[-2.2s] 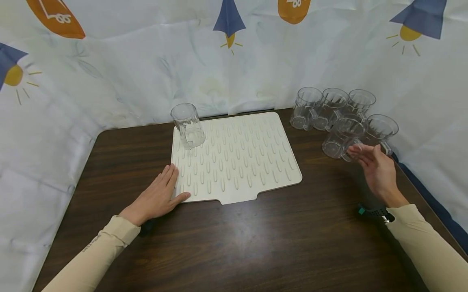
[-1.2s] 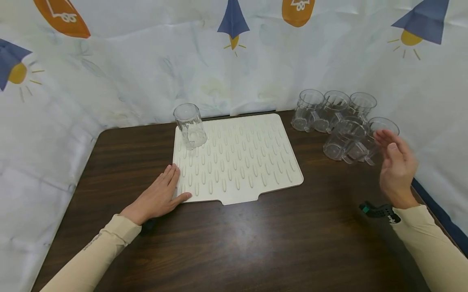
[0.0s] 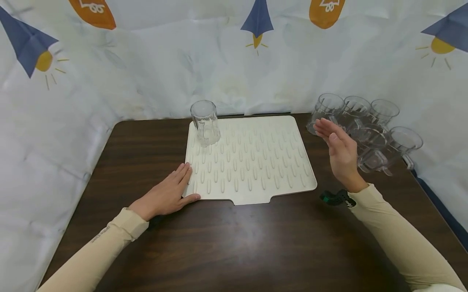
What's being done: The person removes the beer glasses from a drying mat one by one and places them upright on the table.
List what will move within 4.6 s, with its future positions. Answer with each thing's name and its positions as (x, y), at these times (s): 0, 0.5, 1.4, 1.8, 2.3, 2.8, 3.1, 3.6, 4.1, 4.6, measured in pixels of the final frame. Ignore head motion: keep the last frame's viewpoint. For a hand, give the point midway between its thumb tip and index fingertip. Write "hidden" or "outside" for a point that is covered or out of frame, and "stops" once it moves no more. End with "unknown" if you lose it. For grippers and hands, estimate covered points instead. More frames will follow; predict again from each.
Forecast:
right hand: (322, 125) (283, 126) (240, 126) (224, 129) (210, 130) (199, 133) (193, 134) (191, 138) (194, 137) (199, 138)

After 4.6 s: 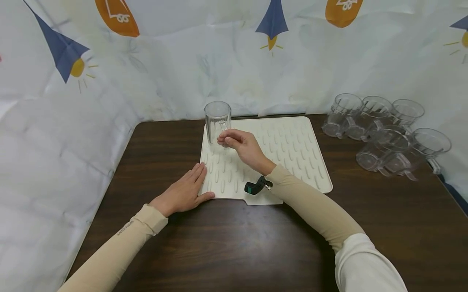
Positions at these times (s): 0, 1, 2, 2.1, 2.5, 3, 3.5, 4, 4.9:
clear beer mug: (218, 123) (235, 124) (255, 125) (253, 128) (254, 130) (263, 133) (273, 134) (277, 136) (284, 142)
right hand: (214, 138) (232, 141) (254, 144) (255, 146) (258, 150) (264, 152) (274, 153) (278, 158) (281, 165)

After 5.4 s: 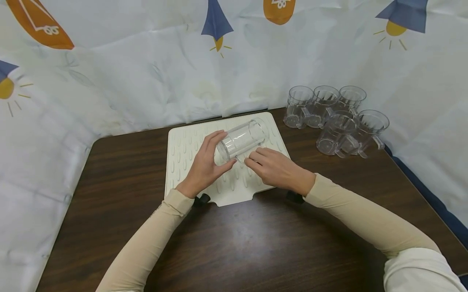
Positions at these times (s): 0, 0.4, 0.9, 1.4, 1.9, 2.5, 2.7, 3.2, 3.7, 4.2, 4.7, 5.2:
clear beer mug: (242, 140) (243, 137) (243, 135) (244, 133) (243, 132) (245, 132) (247, 131) (248, 133) (251, 128) (258, 117) (273, 112) (290, 117)
left hand: (223, 147) (223, 145) (222, 143) (223, 141) (224, 141) (227, 141) (228, 141) (229, 142) (226, 140) (211, 140) (186, 149) (175, 167)
right hand: (244, 163) (242, 158) (263, 140) (265, 141) (260, 142) (263, 142) (264, 142) (267, 142) (271, 138) (279, 129) (292, 124) (304, 128)

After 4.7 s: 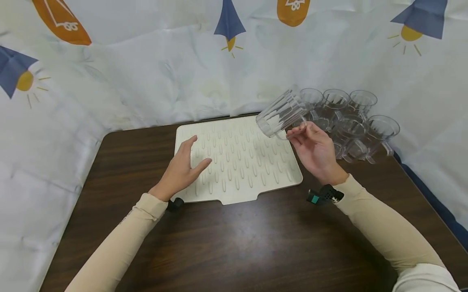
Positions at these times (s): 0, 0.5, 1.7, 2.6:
clear beer mug: (282, 114) (299, 120) (318, 131) (319, 135)
left hand: (195, 147) (183, 164) (177, 176) (179, 180)
right hand: (300, 127) (312, 131) (323, 149) (324, 151)

